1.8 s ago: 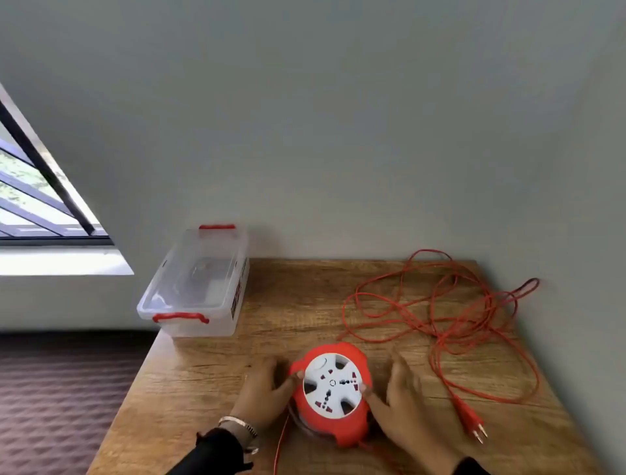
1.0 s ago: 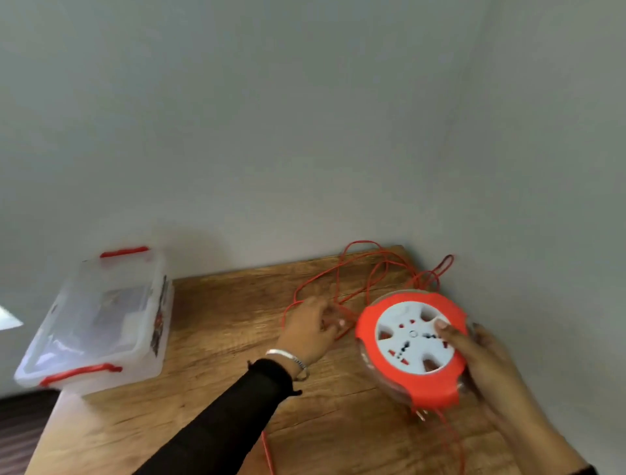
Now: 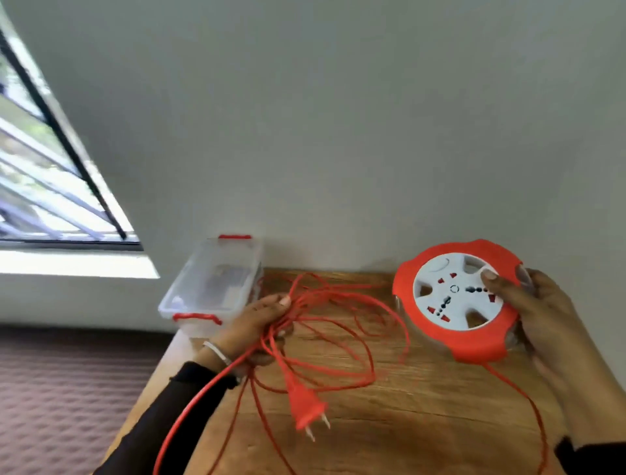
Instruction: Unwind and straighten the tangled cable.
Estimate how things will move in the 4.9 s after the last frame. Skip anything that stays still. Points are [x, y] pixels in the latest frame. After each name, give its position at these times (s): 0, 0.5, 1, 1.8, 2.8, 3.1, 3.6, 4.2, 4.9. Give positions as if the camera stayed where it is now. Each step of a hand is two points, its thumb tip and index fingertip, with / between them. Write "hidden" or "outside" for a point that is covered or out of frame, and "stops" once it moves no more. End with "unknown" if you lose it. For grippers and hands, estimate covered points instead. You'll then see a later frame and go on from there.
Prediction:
orange and white cable reel: [460, 299] [385, 302] [386, 322] [441, 331] [403, 376] [403, 379] [401, 377] [403, 363] [405, 379]
orange cable with plug: [308, 348] [261, 379] [249, 391] [280, 345] [265, 373] [265, 373] [263, 373] [269, 371] [275, 370]
left hand: [299, 305]/[297, 312] [227, 359]/[236, 341] outside/[358, 437] [330, 333]/[330, 313] [390, 386]/[381, 379] [381, 389]/[384, 375] [382, 394]/[378, 373] [387, 388]/[373, 372] [385, 393]/[379, 373]
right hand: [485, 274]/[492, 267] [403, 287]/[402, 283] [398, 317]/[400, 314] [458, 330]/[468, 329] [432, 411]/[429, 398] [421, 392]/[396, 393] [411, 384]/[379, 372] [389, 380]/[410, 353] [419, 378]/[387, 382]

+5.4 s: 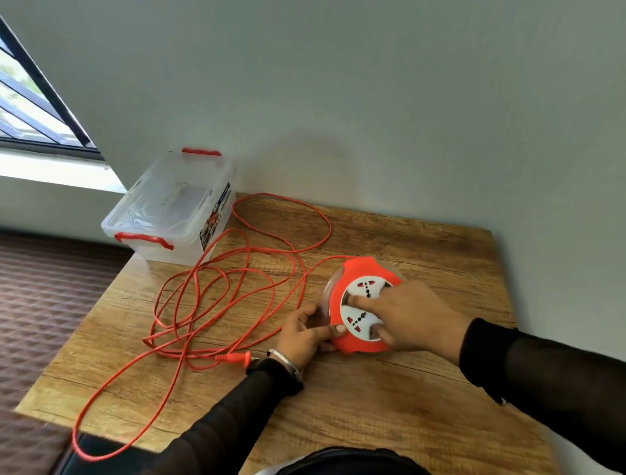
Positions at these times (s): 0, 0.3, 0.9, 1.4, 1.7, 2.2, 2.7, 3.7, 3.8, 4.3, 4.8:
orange and white cable reel: [364, 306] [366, 297] [366, 297] [369, 324] [379, 294] [394, 299] [426, 306] [438, 318] stops
orange cable with plug: [221, 304] [233, 300] [249, 297] [252, 286] [257, 289] [287, 281] [295, 285] [280, 281] [275, 275] [283, 263] [279, 261]
left hand: [346, 330]/[341, 307] [348, 326]/[337, 303] [346, 328]/[339, 307] [344, 320]/[347, 301] [360, 313]/[350, 291] [397, 331]/[367, 310] [327, 304]/[322, 287] [301, 320]/[300, 265] [329, 325]/[312, 259] [247, 213]/[259, 222] [275, 265]/[262, 287]
right hand: [361, 322]/[337, 288] [352, 301]/[359, 266] [356, 308]/[345, 310] [381, 330]/[343, 312] [399, 329]/[369, 298] [383, 301]/[395, 264] [423, 311]/[412, 273] [325, 293]/[331, 294] [320, 265]/[324, 271] [336, 316]/[336, 307] [352, 274]/[335, 268]

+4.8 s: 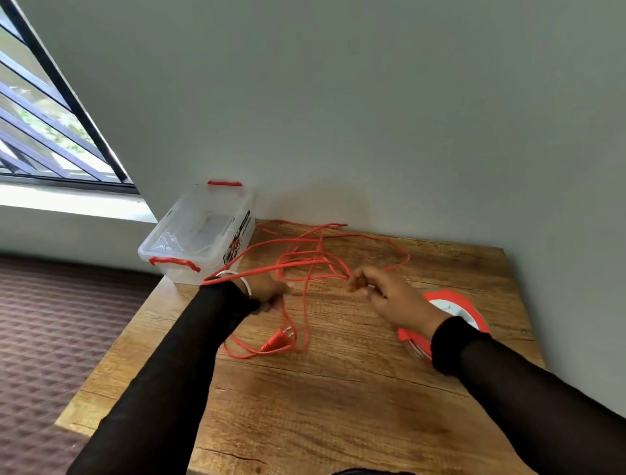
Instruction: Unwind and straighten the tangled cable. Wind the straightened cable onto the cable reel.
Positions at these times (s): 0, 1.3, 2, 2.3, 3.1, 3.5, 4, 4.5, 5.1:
orange and white cable reel: [445, 324] [445, 324] [445, 324] [444, 334] [406, 332] [406, 325] [402, 301] [407, 299] [409, 307]
orange cable with plug: [298, 277] [307, 278] [297, 287] [311, 292] [311, 292] [298, 278] [293, 277] stops
left hand: [293, 284]/[282, 304] [334, 167]/[335, 175] [306, 211]/[273, 188] [359, 204]/[323, 141] [387, 337]/[368, 324] [379, 334]/[373, 314] [389, 333]/[373, 311] [390, 341]/[375, 317] [383, 318]/[384, 294]
right hand: [366, 292]/[349, 286] [399, 236]/[398, 246] [391, 267]/[387, 263] [445, 347]/[428, 289] [414, 345]/[406, 311] [412, 343]/[378, 317] [386, 310]/[403, 277] [398, 316]/[388, 313] [416, 329]/[382, 295]

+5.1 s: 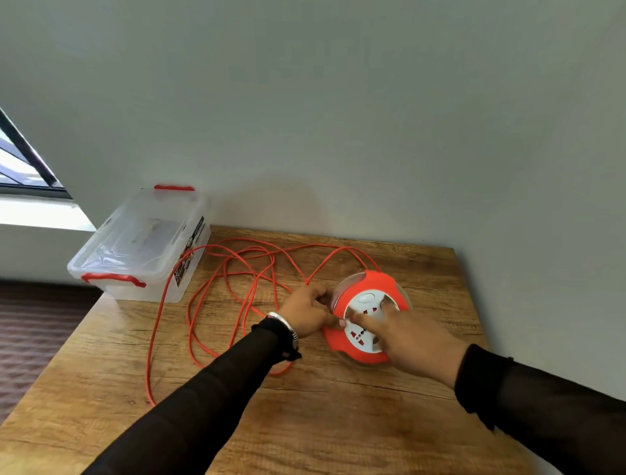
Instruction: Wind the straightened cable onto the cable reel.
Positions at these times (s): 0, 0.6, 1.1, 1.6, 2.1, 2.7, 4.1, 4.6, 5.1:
orange and white cable reel: [368, 318] [375, 305] [376, 312] [370, 317] [374, 326] [372, 317] [365, 340] stops
orange cable with plug: [238, 304] [240, 310] [241, 313] [237, 311] [235, 310] [235, 317] [243, 309] [249, 317] [237, 315]
left hand: [345, 326]/[344, 301] [351, 330]/[340, 308] [367, 349]/[343, 328] [345, 332]/[346, 303] [347, 336]/[350, 303] [367, 355]/[342, 328] [297, 312]/[307, 294] [264, 253]/[271, 256] [341, 353]/[335, 367]
right hand: [376, 335]/[343, 303] [364, 320]/[370, 279] [360, 317]/[359, 315] [374, 341]/[355, 298] [375, 338]/[347, 307] [360, 320]/[360, 323] [354, 343]/[385, 349] [356, 344]/[380, 337] [395, 343]/[358, 343]

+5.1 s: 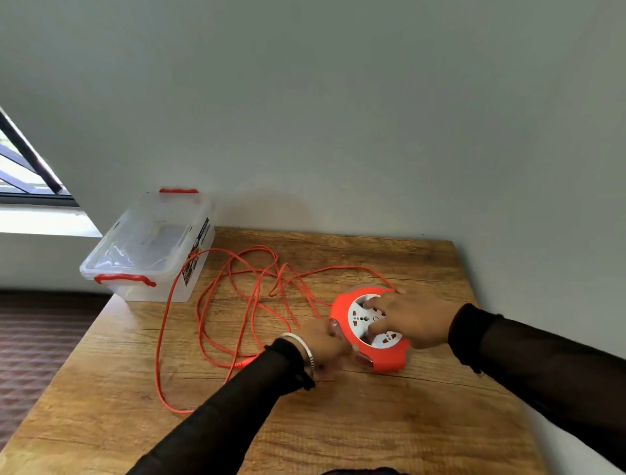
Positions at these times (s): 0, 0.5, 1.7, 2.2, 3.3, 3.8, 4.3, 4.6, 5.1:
orange and white cable reel: [371, 327] [366, 306] [379, 304] [385, 309] [388, 311] [382, 310] [374, 317] [378, 311] [399, 299]
left hand: [348, 342]/[343, 355] [355, 319]/[346, 307] [362, 326]/[324, 281] [359, 323]/[332, 263] [364, 334]/[349, 295] [354, 316]/[357, 291] [347, 314]/[357, 288] [349, 315]/[353, 288] [377, 327]/[365, 295]
right hand: [400, 331]/[363, 333] [376, 321]/[355, 313] [379, 304]/[375, 310] [409, 317]/[362, 309] [372, 313]/[374, 319] [394, 327]/[362, 304] [379, 336]/[348, 306] [376, 336]/[358, 299] [381, 305]/[399, 271]

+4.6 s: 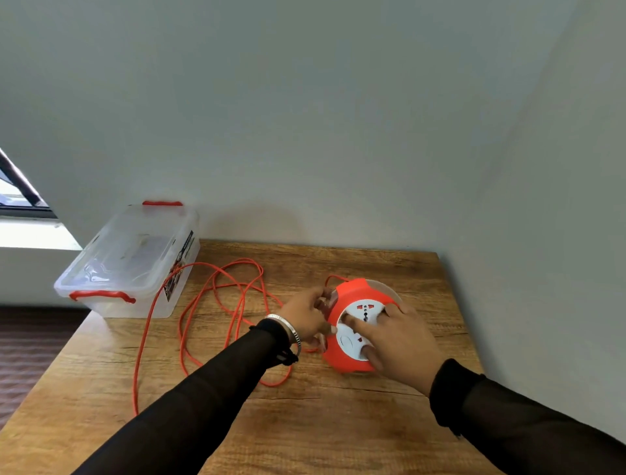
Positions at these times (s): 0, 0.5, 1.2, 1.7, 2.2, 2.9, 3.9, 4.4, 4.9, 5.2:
orange and white cable reel: [363, 325] [383, 313] [375, 312] [372, 320] [368, 323] [369, 315] [374, 315] [375, 309] stops
orange cable with plug: [221, 323] [223, 330] [229, 337] [231, 329] [234, 330] [230, 336] [231, 332] [230, 338] stops
left hand: [334, 329]/[338, 301] [362, 341]/[350, 308] [363, 348]/[345, 314] [344, 327]/[349, 297] [343, 326]/[347, 295] [347, 335]/[336, 305] [348, 315]/[356, 279] [345, 321]/[346, 286] [360, 331]/[348, 302] [353, 328]/[347, 295]
right hand: [361, 350]/[343, 313] [365, 319]/[384, 284] [372, 320]/[369, 320] [388, 346]/[354, 310] [361, 335]/[349, 297] [362, 321]/[369, 306] [382, 327]/[346, 310] [365, 324]/[355, 287] [367, 292]/[380, 293] [363, 308]/[364, 314]

